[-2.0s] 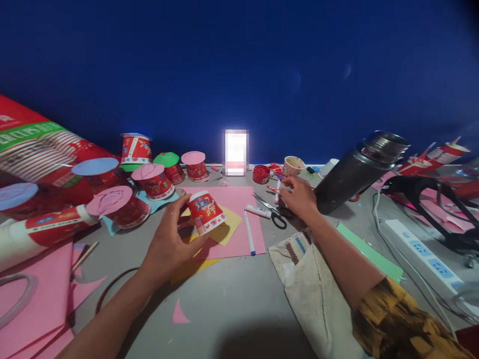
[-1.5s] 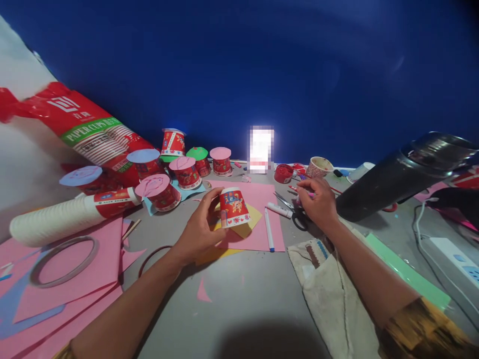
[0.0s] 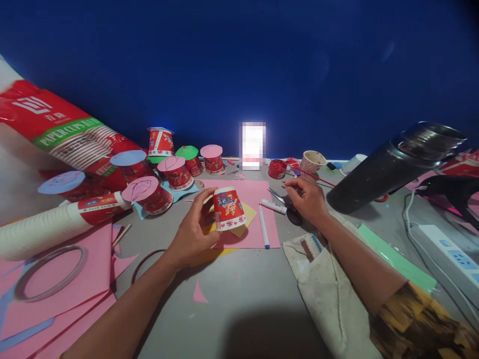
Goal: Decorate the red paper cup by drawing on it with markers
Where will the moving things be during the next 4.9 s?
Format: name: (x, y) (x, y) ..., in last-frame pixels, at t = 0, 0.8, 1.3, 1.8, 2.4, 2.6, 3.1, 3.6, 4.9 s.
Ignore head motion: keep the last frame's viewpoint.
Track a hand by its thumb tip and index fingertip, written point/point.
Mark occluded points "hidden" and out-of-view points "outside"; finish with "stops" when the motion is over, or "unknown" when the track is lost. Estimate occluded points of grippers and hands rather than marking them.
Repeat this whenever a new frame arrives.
red patterned paper cup: (229, 208) (228, 212) (230, 210) (228, 208) (225, 211) (226, 206) (230, 211) (233, 214) (237, 219)
white marker with red tip: (293, 187) hidden hidden hidden (269, 192) (258, 196) (281, 202) (274, 212) (278, 208)
left hand: (227, 230)/(219, 190) (235, 229)/(214, 188) (222, 223)/(219, 190) (223, 228)/(216, 192) (231, 228)/(218, 194) (228, 229)/(217, 193) (233, 232)/(217, 195) (241, 235)/(223, 196) (246, 241)/(229, 197)
right hand: (289, 186)/(285, 189) (272, 202)/(271, 193) (296, 179)/(292, 183) (298, 188)/(296, 188) (268, 195)/(273, 189) (258, 208)/(260, 196) (268, 204)/(262, 204) (264, 210)/(260, 216) (267, 206)/(263, 210)

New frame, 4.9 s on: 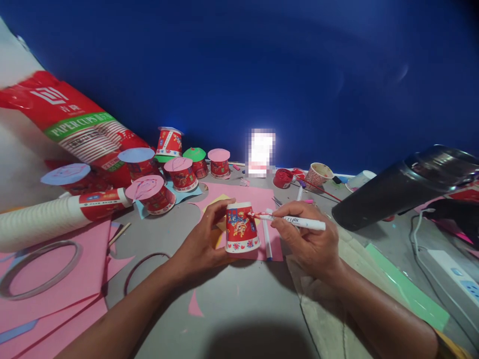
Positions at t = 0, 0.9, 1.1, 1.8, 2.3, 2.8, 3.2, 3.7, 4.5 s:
red patterned paper cup: (242, 227) (238, 223) (240, 226) (240, 223) (235, 228) (235, 226) (233, 230) (232, 234) (233, 236)
white marker with red tip: (288, 220) (295, 211) (294, 213) (296, 211) (279, 230) (285, 226) (280, 229) (269, 239) (273, 235)
right hand: (276, 216)/(272, 220) (283, 208)/(281, 212) (282, 209)/(280, 213) (285, 208)/(284, 214) (267, 227)/(263, 233) (274, 222)/(270, 230) (269, 226)/(265, 232) (256, 238)/(249, 243) (260, 230)/(256, 237)

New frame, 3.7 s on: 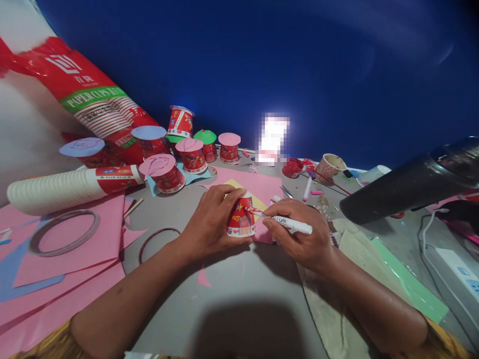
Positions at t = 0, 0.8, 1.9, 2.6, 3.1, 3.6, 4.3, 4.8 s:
red patterned paper cup: (240, 215) (241, 217) (239, 209) (240, 199) (242, 202) (244, 204) (241, 208) (243, 216)
white marker with red tip: (280, 220) (284, 216) (265, 225) (291, 216) (284, 221) (291, 216) (291, 213) (280, 217)
left hand: (251, 238)/(249, 192) (249, 238)/(250, 187) (253, 233)/(238, 178) (233, 216)/(234, 181) (237, 220)/(239, 185) (236, 220)/(239, 185) (244, 225)/(243, 187) (247, 232)/(250, 195)
right hand: (266, 218)/(260, 223) (271, 212)/(267, 217) (259, 230)/(253, 230) (282, 214)/(273, 212) (278, 219)/(268, 224) (281, 214)/(273, 217) (283, 209)/(276, 211) (269, 216)/(263, 217)

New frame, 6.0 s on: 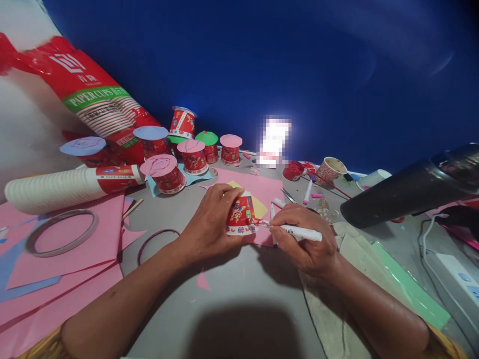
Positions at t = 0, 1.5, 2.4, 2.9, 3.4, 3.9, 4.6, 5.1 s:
red patterned paper cup: (241, 214) (244, 216) (242, 203) (240, 209) (240, 210) (242, 210) (241, 208) (247, 210)
white marker with red tip: (286, 229) (266, 198) (295, 204) (275, 235) (280, 231) (280, 227) (282, 234) (292, 217)
left hand: (249, 232)/(247, 193) (253, 234)/(249, 183) (237, 220)/(238, 184) (248, 227)/(245, 189) (249, 227)/(243, 189) (248, 227)/(247, 189) (247, 224)/(245, 188) (246, 228)/(247, 188)
right hand: (275, 226)/(271, 234) (249, 246)/(255, 193) (280, 210)/(276, 199) (261, 233)/(256, 231) (267, 228)/(263, 232) (269, 224)/(264, 226) (271, 226)/(265, 232) (281, 212)/(274, 214)

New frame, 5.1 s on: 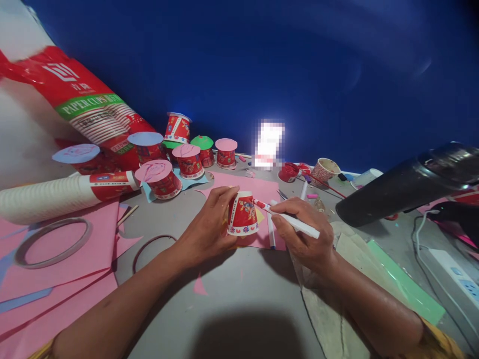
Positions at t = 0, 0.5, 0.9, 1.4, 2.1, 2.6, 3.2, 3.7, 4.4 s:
red patterned paper cup: (243, 213) (246, 214) (247, 215) (244, 213) (245, 207) (240, 202) (243, 211) (249, 217) (250, 218)
white marker with red tip: (286, 218) (289, 213) (293, 211) (301, 201) (279, 212) (287, 210) (293, 206) (298, 199) (294, 201)
left hand: (243, 231)/(243, 191) (249, 232)/(243, 194) (247, 232)/(242, 194) (244, 232)/(240, 192) (244, 232)/(235, 185) (239, 225)/(229, 190) (241, 229)/(239, 190) (245, 236)/(245, 195) (246, 238)/(247, 196)
right hand: (276, 214)/(269, 216) (281, 209)/(273, 214) (283, 206)/(276, 209) (289, 199)/(283, 196) (269, 220)/(264, 219) (275, 214)/(268, 207) (279, 206)/(280, 202) (284, 196)/(288, 200) (282, 198)/(285, 203)

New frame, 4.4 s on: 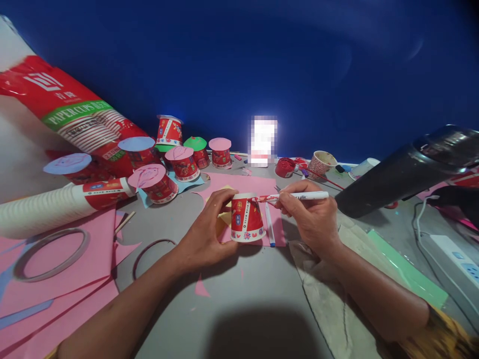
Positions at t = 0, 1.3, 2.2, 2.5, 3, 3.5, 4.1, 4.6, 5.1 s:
white marker with red tip: (289, 196) (291, 198) (291, 195) (291, 193) (286, 205) (285, 201) (286, 199) (285, 206) (286, 208)
right hand: (276, 195)/(280, 200) (278, 193)/(282, 200) (279, 191)/(282, 199) (280, 189)/(282, 198) (273, 199)/(277, 208) (271, 193)/(279, 208) (273, 193)/(278, 206) (271, 201)/(276, 211) (272, 204)/(274, 214)

